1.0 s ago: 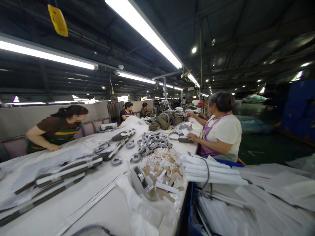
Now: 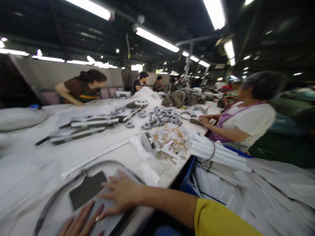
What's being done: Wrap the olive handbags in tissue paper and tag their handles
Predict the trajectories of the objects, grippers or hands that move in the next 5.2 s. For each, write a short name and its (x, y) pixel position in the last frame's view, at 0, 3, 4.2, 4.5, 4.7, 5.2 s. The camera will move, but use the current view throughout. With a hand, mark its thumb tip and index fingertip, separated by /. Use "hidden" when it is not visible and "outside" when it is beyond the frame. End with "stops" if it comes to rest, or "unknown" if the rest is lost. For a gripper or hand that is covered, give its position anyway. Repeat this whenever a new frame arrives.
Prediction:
olive handbag with gold clasp: (94, 200) (89, 216) (92, 215) stops
white tissue paper sheet: (101, 210) (89, 226) (93, 227) (93, 225) stops
left hand: (105, 219)/(109, 199) outside/(106, 232) outside/(102, 229) outside/(102, 229) outside/(102, 229) outside/(105, 223)
right hand: (101, 223)/(98, 198) (98, 224)/(96, 228) (147, 168)/(145, 162) (146, 165)/(142, 159) (146, 158)/(147, 159) (138, 198)/(141, 212)

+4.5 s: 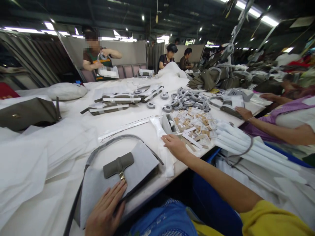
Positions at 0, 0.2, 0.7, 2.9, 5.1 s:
olive handbag with gold clasp: (119, 172) (119, 172) (119, 172) (108, 169) hidden
white tissue paper sheet: (120, 179) (120, 179) (120, 178) (110, 173) hidden
left hand: (123, 200)/(126, 184) (123, 199)/(126, 184) (124, 198)/(128, 181) (115, 186)/(122, 174) unknown
right hand: (165, 146)/(161, 139) (165, 139)/(165, 140) (155, 172)/(157, 183) (166, 189)/(157, 180) (144, 168)/(142, 168)

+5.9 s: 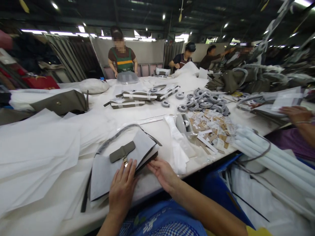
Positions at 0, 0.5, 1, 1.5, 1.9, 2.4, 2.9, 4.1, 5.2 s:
olive handbag with gold clasp: (123, 158) (123, 157) (122, 157) (119, 157) (118, 157) (115, 154) (114, 155) (122, 158) hidden
white tissue paper sheet: (122, 165) (123, 164) (122, 164) (117, 163) (116, 162) (110, 161) (111, 161) (121, 162) hidden
left hand: (136, 175)/(135, 162) (132, 173)/(133, 161) (132, 173)/(133, 161) (126, 169)/(128, 157) (126, 169)/(128, 156) (121, 168)/(119, 154) (121, 167)/(119, 153) (129, 170)/(133, 159) unknown
right hand: (150, 162)/(149, 157) (179, 142)/(172, 137) (177, 132)/(175, 134) (165, 180)/(160, 182) (151, 167)/(149, 160) (149, 151)/(148, 145) (152, 161)/(153, 149) (153, 161)/(147, 155) (256, 184)/(256, 175)

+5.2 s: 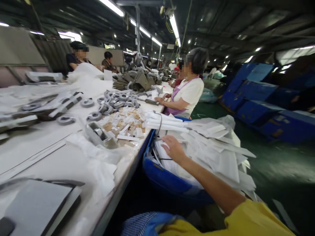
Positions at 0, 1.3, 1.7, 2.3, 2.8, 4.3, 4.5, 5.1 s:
white rectangular foam pad: hidden hidden (221, 133) (151, 116) outside outside outside outside
right hand: (161, 147)/(160, 142) (219, 125)/(227, 124) (223, 132)/(232, 130) (151, 122)/(151, 116) outside outside outside outside

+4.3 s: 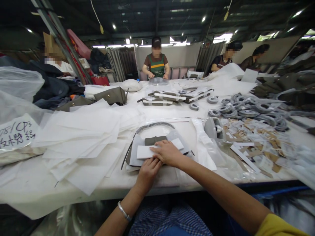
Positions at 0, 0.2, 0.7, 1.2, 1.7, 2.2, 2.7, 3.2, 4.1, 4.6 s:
left hand: (159, 166)/(163, 160) (160, 166)/(163, 160) (160, 170)/(163, 162) (163, 156)/(159, 142) (163, 163)/(166, 151) (163, 161)/(170, 151) (158, 161)/(170, 152) (157, 161)/(169, 152) (157, 162)/(169, 152) (162, 161)/(170, 151)
right hand: (153, 155)/(150, 149) (152, 156)/(148, 149) (154, 153)/(150, 150) (156, 157)/(151, 156) (190, 162)/(183, 157) (184, 179)/(181, 181) (163, 130)/(166, 128) (165, 128)/(165, 128) (161, 119)/(161, 120) (169, 136)/(166, 136)

